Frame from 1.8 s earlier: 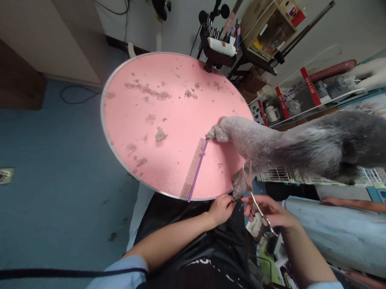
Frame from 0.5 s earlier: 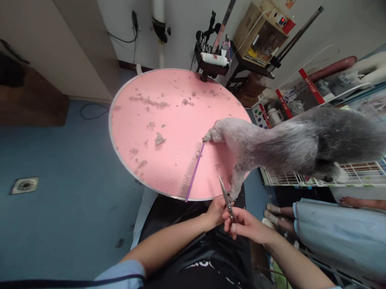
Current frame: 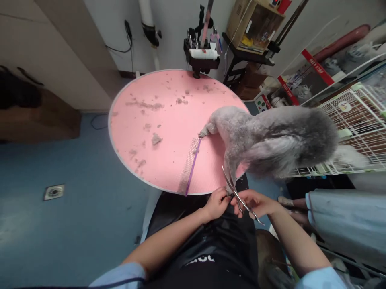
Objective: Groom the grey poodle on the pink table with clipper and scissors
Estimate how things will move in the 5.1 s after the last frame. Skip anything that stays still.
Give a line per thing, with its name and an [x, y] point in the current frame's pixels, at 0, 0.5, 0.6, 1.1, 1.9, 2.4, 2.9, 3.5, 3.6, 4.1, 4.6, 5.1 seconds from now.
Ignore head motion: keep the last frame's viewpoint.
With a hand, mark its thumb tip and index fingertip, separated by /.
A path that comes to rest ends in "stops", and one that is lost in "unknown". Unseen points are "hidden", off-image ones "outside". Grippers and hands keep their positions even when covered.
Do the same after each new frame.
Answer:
curved steel grooming scissors: [238, 197] [238, 210] [238, 212] [240, 215] [172, 205] [189, 180] [246, 216] [245, 186] [244, 183] [247, 175] [227, 162] [208, 172]
purple metal-toothed comb: [191, 167] [191, 167] [191, 167] [191, 167] [191, 161] [198, 157] [233, 201] [231, 178] [230, 174] [231, 163] [220, 152] [216, 153]
grey poodle: [262, 140] [257, 139] [255, 137] [255, 138] [252, 135] [225, 127] [213, 126] [211, 117] [205, 116] [189, 109] [177, 99] [172, 101]
left hand: [229, 196]/[229, 202] [227, 195]/[229, 200] [227, 195]/[229, 200] [226, 193]/[227, 198] [162, 144]/[158, 158] [183, 155]/[174, 164] [224, 170]/[218, 169] [230, 177]/[214, 183] [227, 177]/[212, 184] [218, 171]/[204, 177] [203, 176]/[189, 188] [192, 183]/[176, 202]
right hand: [250, 220]/[232, 206] [251, 235]/[234, 221] [249, 235]/[234, 220] [254, 242]/[237, 227] [184, 197]/[184, 190] [203, 179]/[201, 171] [243, 220]/[240, 226] [242, 189]/[234, 197] [242, 184]/[231, 193] [245, 175]/[237, 185] [225, 170]/[225, 173] [204, 180]/[204, 180]

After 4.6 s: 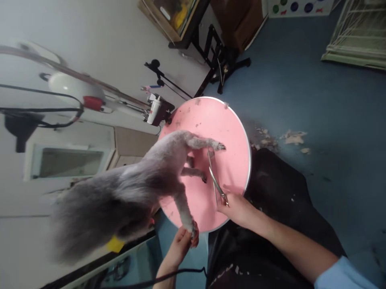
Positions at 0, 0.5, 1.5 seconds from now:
curved steel grooming scissors: [220, 189] [202, 214] [186, 236]
left hand: [192, 226]/[196, 233] [183, 239]/[183, 255] [182, 240]/[183, 248]
right hand: [216, 206]/[220, 206] [193, 230]/[194, 230] [179, 271]/[179, 243]

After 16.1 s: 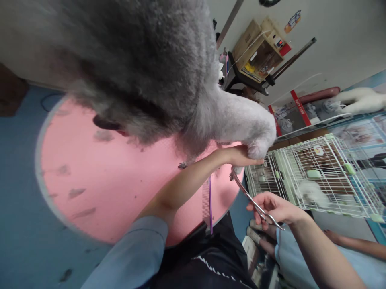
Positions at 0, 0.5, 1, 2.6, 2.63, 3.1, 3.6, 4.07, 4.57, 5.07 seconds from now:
curved steel grooming scissors: [255, 204] [240, 198] [237, 173] [247, 187] [241, 193] [229, 202] [231, 208] [225, 210] [223, 212] [232, 205]
purple metal-toothed comb: [209, 204] [209, 204] [209, 204] [239, 189] [233, 186] [222, 198] [223, 200] [213, 181] [217, 183] [218, 195]
grey poodle: [199, 108] [187, 104] [199, 106] hidden hidden [210, 115] [222, 119] [235, 124] [239, 125] [199, 109]
left hand: [266, 165]/[255, 163] [258, 137]/[247, 152] [252, 128]/[243, 147] unknown
right hand: [266, 223]/[248, 212] [240, 205]/[235, 201] [247, 184]/[243, 181] [239, 192]/[235, 199] [236, 193]/[232, 201] [231, 211]/[218, 215] [230, 214]/[216, 219] [233, 194]/[226, 188] [229, 197]/[220, 192] [226, 206]/[217, 210]

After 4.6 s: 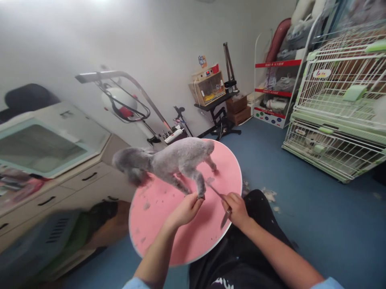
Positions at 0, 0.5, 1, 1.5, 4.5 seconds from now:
curved steel grooming scissors: [227, 214] [235, 204] [219, 210] [213, 210] [204, 207]
purple metal-toothed comb: [217, 193] [224, 202] [223, 186] stops
right hand: [222, 199]/[219, 199] [221, 208]/[225, 215] [213, 222]/[211, 223] [216, 230]/[208, 218] [204, 227]/[205, 218]

